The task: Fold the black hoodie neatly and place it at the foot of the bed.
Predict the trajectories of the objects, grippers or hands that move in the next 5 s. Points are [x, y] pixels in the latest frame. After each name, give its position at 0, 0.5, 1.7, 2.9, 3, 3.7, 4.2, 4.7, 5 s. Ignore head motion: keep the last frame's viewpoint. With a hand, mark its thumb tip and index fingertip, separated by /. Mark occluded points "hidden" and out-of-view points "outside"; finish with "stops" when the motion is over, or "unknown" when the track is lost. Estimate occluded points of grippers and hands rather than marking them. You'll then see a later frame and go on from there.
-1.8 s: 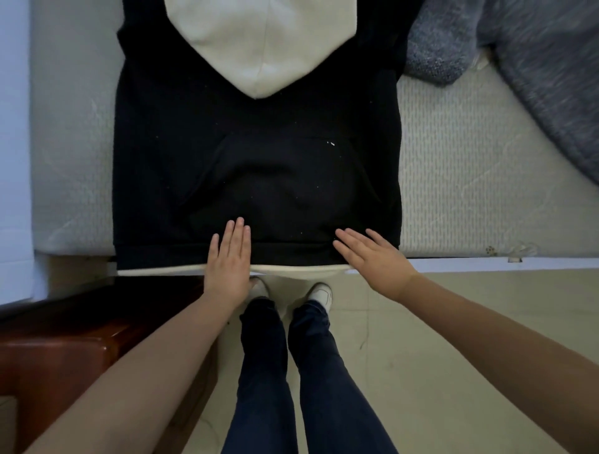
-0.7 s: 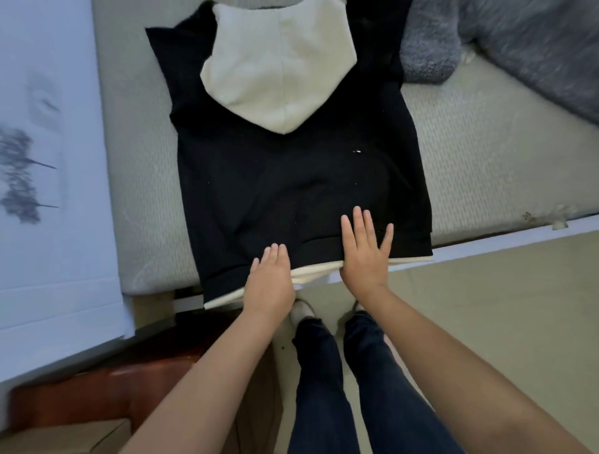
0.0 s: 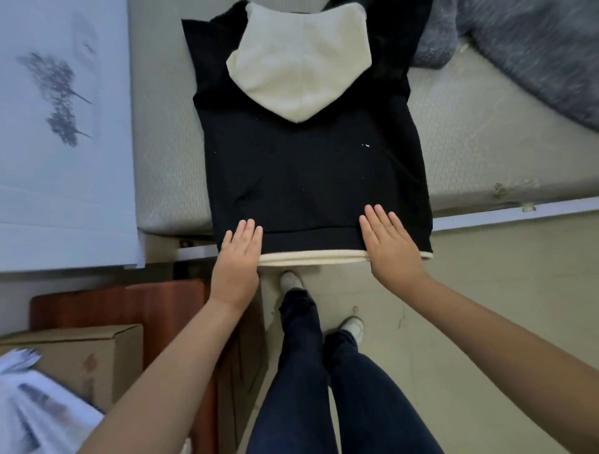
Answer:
black hoodie with cream hood: [309, 136] [322, 129] [314, 89] [317, 99] [317, 99] [307, 92] [320, 88] [329, 82] [331, 88]
left hand: [240, 256]/[252, 236] [243, 167]/[252, 132] outside [256, 126]/[241, 109] [268, 142]/[254, 129] [300, 137]/[322, 103] [291, 133]/[312, 110] [254, 128]/[240, 110] [204, 149]/[213, 158]
right hand: [383, 242]/[367, 209] [407, 157]/[397, 115] [349, 10]/[345, 3] [403, 88]/[420, 69] [408, 113]/[426, 105] [403, 135]/[407, 142] [453, 121]/[438, 131] [375, 131]/[381, 112] [313, 174]/[317, 139]

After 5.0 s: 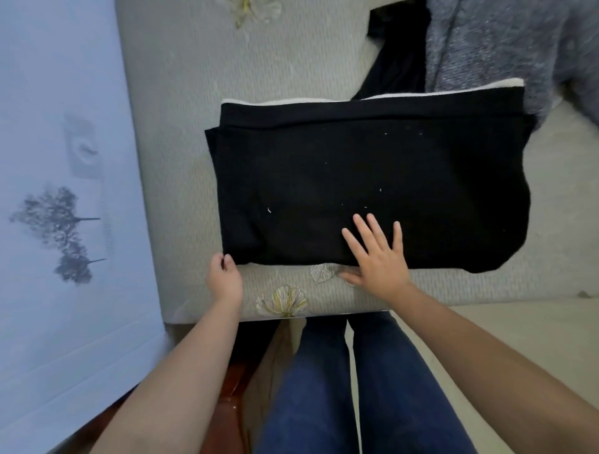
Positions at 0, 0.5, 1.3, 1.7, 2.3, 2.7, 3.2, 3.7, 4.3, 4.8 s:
black hoodie with cream hood: [373, 183] [362, 184] [376, 195] [503, 220] [513, 228] [578, 226] [583, 213] [589, 209] outside hidden
left hand: [224, 258]/[234, 261] [224, 257]/[212, 242] [311, 249]/[315, 224] [416, 221]/[439, 203] [416, 143]/[440, 127] [490, 221]/[546, 198] [519, 205]/[548, 198] [550, 192]/[566, 192] outside unknown
right hand: [350, 285]/[354, 239] [396, 253]/[361, 220] [428, 285]/[411, 249] [572, 236]/[574, 220] [397, 244]/[439, 220] [453, 299]/[516, 272] [510, 291]/[541, 266] [544, 294]/[571, 271] outside unknown

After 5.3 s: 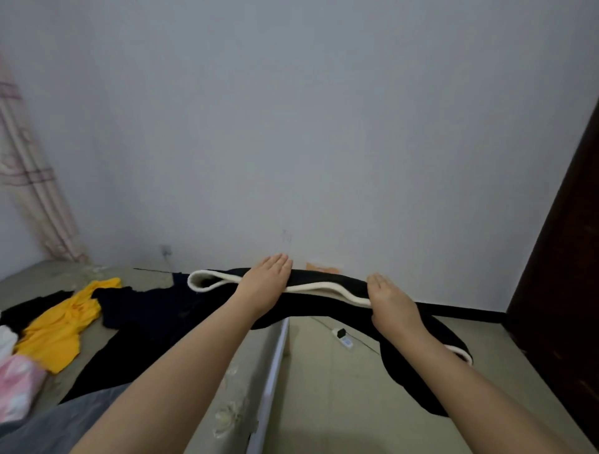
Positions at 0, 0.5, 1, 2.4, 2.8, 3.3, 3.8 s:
black hoodie with cream hood: [328, 295] [299, 212] [307, 177] [139, 179] [65, 189] [12, 225] [13, 274]
left hand: [280, 273]/[293, 248] [274, 196]/[283, 185] [289, 166]/[293, 158] [122, 173]/[116, 167] [47, 186]/[37, 179] outside [33, 282]/[18, 283]
right hand: [381, 299]/[365, 268] [331, 213]/[324, 209] [329, 175]/[325, 172] [149, 172]/[142, 173] [77, 184]/[63, 179] [23, 218]/[7, 216] [51, 273]/[31, 275]

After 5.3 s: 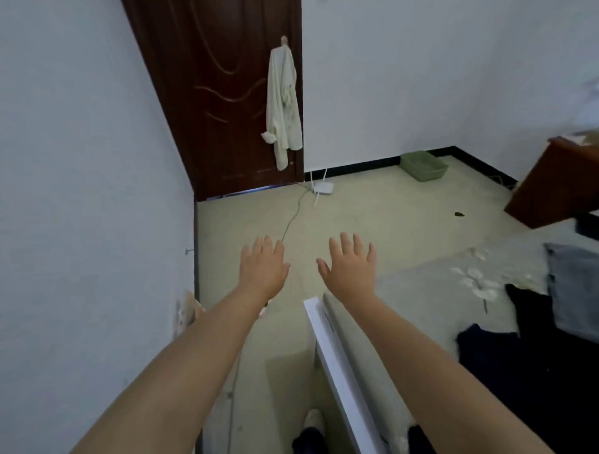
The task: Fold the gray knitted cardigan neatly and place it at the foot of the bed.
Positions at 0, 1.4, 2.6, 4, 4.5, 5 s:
gray knitted hooded cardigan: [578, 290] [578, 290] [578, 290] outside outside outside
left hand: [287, 260]/[278, 237] [386, 166]/[393, 162] outside outside outside outside
right hand: [320, 258]/[333, 235] [406, 181]/[421, 182] outside outside [547, 242]/[536, 244] [570, 265]/[576, 273]

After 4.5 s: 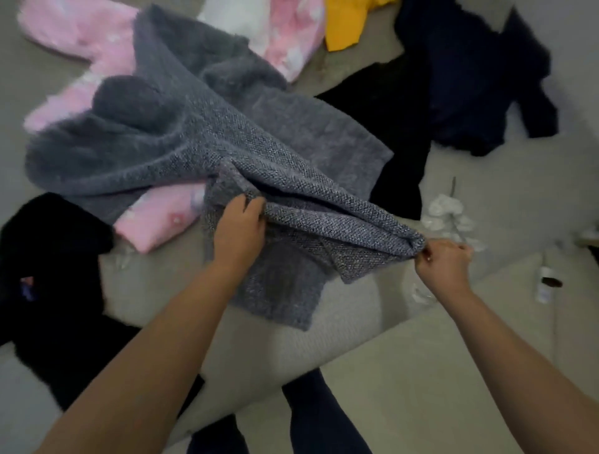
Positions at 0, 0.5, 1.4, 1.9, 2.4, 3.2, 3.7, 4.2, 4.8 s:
gray knitted hooded cardigan: [243, 168] [278, 176] [289, 196] [325, 204] [336, 220] [343, 223] [367, 230] hidden hidden
left hand: [256, 218]/[256, 203] [267, 215]/[263, 198] [237, 248]/[237, 239] [474, 143]/[476, 133] [343, 188]/[358, 166] [373, 168]/[369, 165] [429, 142]/[397, 128] unknown
right hand: [421, 255]/[421, 262] [365, 227]/[358, 214] [340, 266]/[336, 256] [430, 273]/[427, 264] [435, 282]/[420, 284] [455, 266]/[449, 278] [515, 217]/[503, 233] unknown

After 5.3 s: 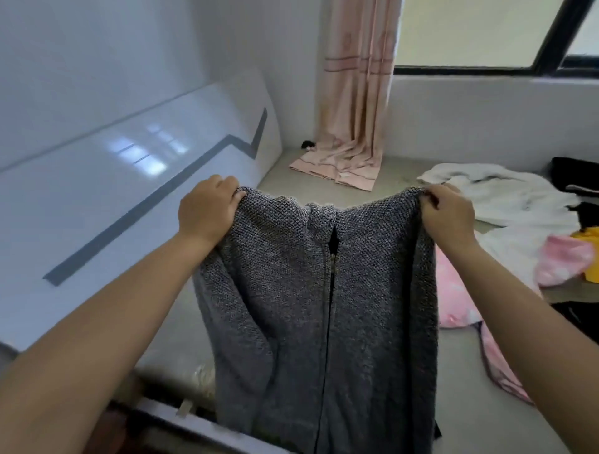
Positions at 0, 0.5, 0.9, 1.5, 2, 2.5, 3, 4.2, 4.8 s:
gray knitted hooded cardigan: [323, 328] [302, 311] [304, 370] [305, 286] [305, 333] [305, 333] [305, 333] [316, 337] [322, 301]
left hand: [237, 187]/[227, 191] [257, 232]/[247, 233] [281, 290]/[273, 296] [294, 203]/[292, 202] [299, 260]/[296, 252] [298, 288]/[291, 270] [324, 293]/[322, 278] [374, 309]/[370, 288] [330, 268]/[324, 269]
right hand: [425, 196]/[421, 192] [349, 246]/[349, 249] [330, 300]/[341, 305] [338, 203]/[338, 204] [326, 268]/[332, 263] [327, 285]/[334, 277] [358, 314]/[374, 314] [435, 343]/[459, 346] [380, 246]/[382, 242]

